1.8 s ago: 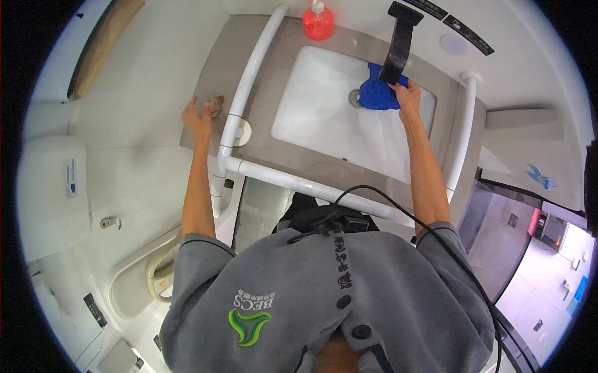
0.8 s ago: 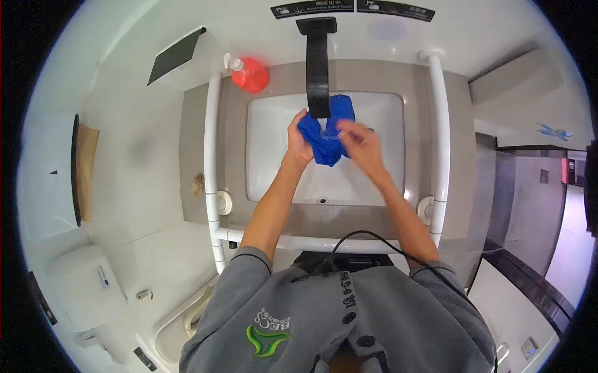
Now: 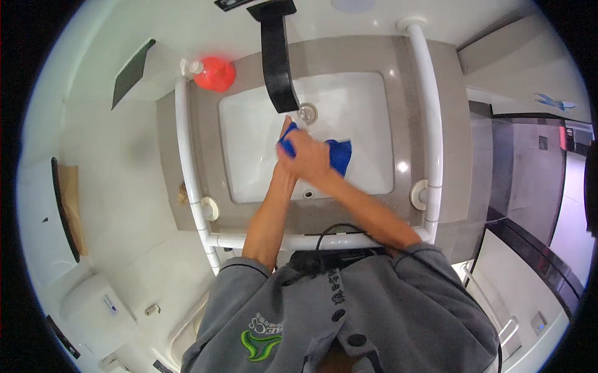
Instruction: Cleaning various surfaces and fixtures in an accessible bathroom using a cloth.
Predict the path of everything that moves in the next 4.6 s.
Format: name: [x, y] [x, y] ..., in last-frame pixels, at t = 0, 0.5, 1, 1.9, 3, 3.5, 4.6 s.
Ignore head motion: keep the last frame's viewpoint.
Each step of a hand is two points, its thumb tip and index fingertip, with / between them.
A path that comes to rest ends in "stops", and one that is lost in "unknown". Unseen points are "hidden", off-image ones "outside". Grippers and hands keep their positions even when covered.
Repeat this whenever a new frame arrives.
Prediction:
blue cleaning cloth: [329, 153] [335, 140] [295, 110] [340, 112] [313, 179] [316, 110] [303, 153]
left hand: [293, 128]/[305, 126] [279, 162]/[282, 161] [275, 169]/[275, 162] [289, 135]/[290, 125] [271, 88]/[305, 86] [265, 133]/[281, 127] [282, 133]/[299, 131]
right hand: [286, 142]/[296, 132] [339, 144]/[347, 132] [303, 113]/[306, 107] [348, 117]/[354, 106] [320, 173]/[326, 162] [310, 91]/[314, 87] [289, 136]/[298, 137]

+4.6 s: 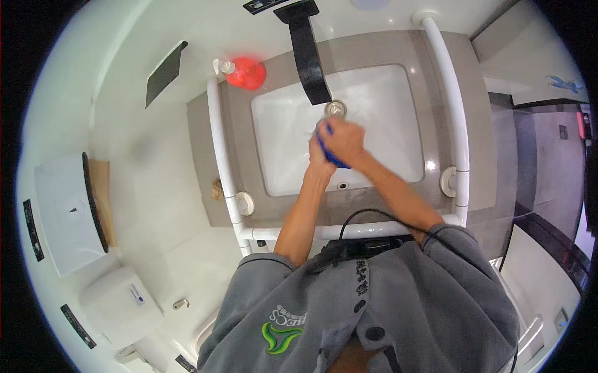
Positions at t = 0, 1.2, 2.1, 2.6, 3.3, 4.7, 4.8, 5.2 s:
blue cleaning cloth: [331, 149] [334, 134] [340, 125] [355, 142] [328, 135] [330, 120] [331, 120] [305, 125]
left hand: [308, 132]/[324, 129] [313, 122]/[322, 124] [286, 112]/[312, 122] [320, 115]/[329, 109] [312, 115]/[328, 115] [298, 102]/[321, 102] [299, 101]/[323, 101] [296, 98]/[328, 97]
right hand: [315, 133]/[324, 133] [352, 93]/[348, 99] [338, 126]/[330, 102] [310, 129]/[316, 124] [333, 109]/[333, 120] [325, 117]/[317, 95] [325, 116]/[317, 94] [300, 156]/[295, 133]

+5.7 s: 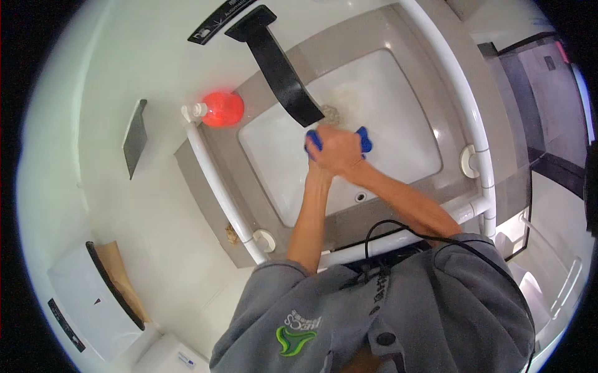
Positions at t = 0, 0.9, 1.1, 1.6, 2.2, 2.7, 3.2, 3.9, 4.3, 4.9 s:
blue cleaning cloth: [338, 141] [303, 133] [315, 138] [317, 126] [337, 123] [326, 122] [340, 112] [368, 155] [408, 156] [427, 153]
left hand: [314, 135]/[331, 128] [268, 152]/[280, 146] [280, 155]/[294, 160] [294, 126]/[320, 121] [302, 121]/[317, 113] [304, 108]/[318, 107] [309, 105]/[330, 98] [379, 169]/[361, 161] [362, 182]/[360, 173] [327, 132]/[330, 117]
right hand: [308, 142]/[321, 138] [327, 100]/[321, 102] [314, 110]/[311, 107] [311, 120]/[313, 105] [309, 129]/[307, 104] [331, 136]/[330, 129] [375, 129]/[380, 124] [370, 147]/[361, 151] [415, 153]/[398, 150] [434, 159]/[420, 150]

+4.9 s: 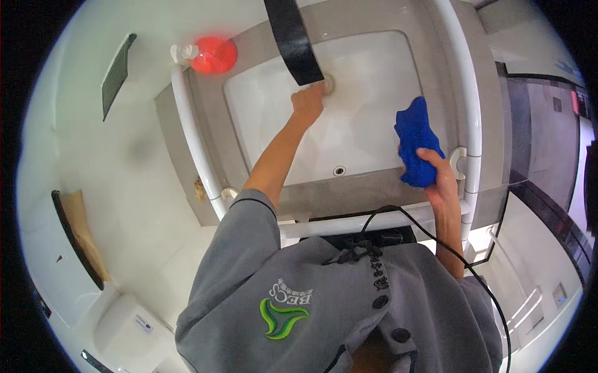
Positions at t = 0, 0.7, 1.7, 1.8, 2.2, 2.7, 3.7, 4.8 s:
blue cleaning cloth: [418, 142] [295, 144] [322, 128] [323, 120] [315, 121] [323, 95] [317, 76] [344, 135]
left hand: [315, 100]/[321, 85] [301, 106]/[295, 89] [323, 92]/[319, 85] [322, 93]/[319, 87] [301, 91]/[294, 90] [302, 86]/[296, 77] [283, 80]/[295, 72] [381, 160]/[381, 154]
right hand: [424, 149]/[411, 137] [317, 157]/[304, 135] [312, 145]/[311, 140] [312, 141]/[319, 134] [311, 133]/[319, 126] [332, 84]/[321, 86] [294, 90]/[315, 81] [349, 102]/[332, 118]

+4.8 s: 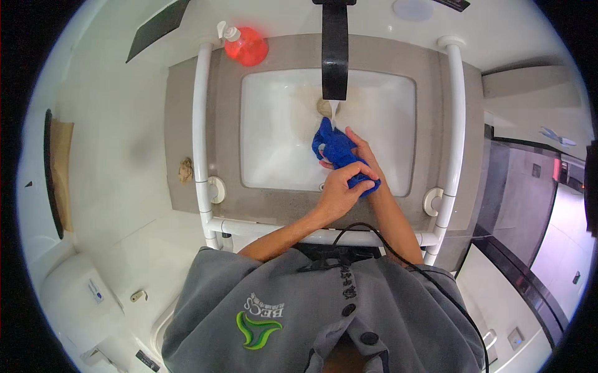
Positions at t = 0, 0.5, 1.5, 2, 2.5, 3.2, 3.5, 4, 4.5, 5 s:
blue cleaning cloth: [340, 155] [325, 158] [332, 104] [333, 123] [313, 126] [303, 146] [384, 143] [414, 134] [414, 134] [332, 152]
left hand: [369, 183]/[371, 177] [325, 124]/[325, 117] [315, 98]/[325, 95] [304, 117]/[316, 107] [319, 106]/[319, 108] [299, 116]/[302, 113] [318, 123]/[320, 117] [316, 122]/[326, 111] [323, 120]/[326, 111] [319, 134]/[334, 110]
right hand: [351, 127]/[331, 138] [338, 137]/[316, 145] [343, 94]/[328, 94] [350, 130]/[318, 126] [307, 140]/[304, 144] [303, 160]/[299, 164] [391, 163]/[366, 148] [423, 147]/[404, 124] [421, 147]/[401, 125] [352, 161]/[325, 160]

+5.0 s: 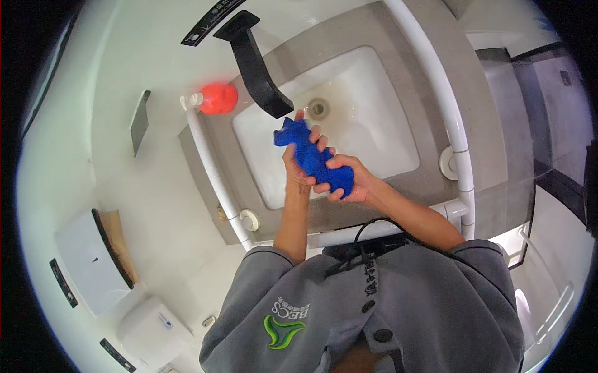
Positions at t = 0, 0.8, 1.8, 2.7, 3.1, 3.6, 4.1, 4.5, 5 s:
blue cleaning cloth: [312, 159] [318, 177] [336, 141] [257, 85] [356, 36] [391, 162] [278, 210] [337, 199] [439, 197]
crumpled brown paper towel: [221, 214] [221, 214] [221, 214] [221, 214] [221, 214] [221, 214] [221, 214] [227, 209] [208, 218]
left hand: [293, 148]/[302, 119] [302, 157]/[340, 149] [321, 116]/[328, 121] [327, 164]/[330, 158] [316, 174]/[319, 167] [281, 204]/[284, 194] [233, 234]/[229, 229] [229, 209]/[223, 201] [209, 214]/[204, 208]
right hand: [331, 160]/[308, 169] [320, 166]/[292, 197] [339, 154]/[340, 129] [282, 62]/[274, 56] [382, 38]/[374, 27] [414, 162]/[402, 146] [298, 204]/[279, 205] [358, 199]/[343, 199] [458, 216]/[462, 201]

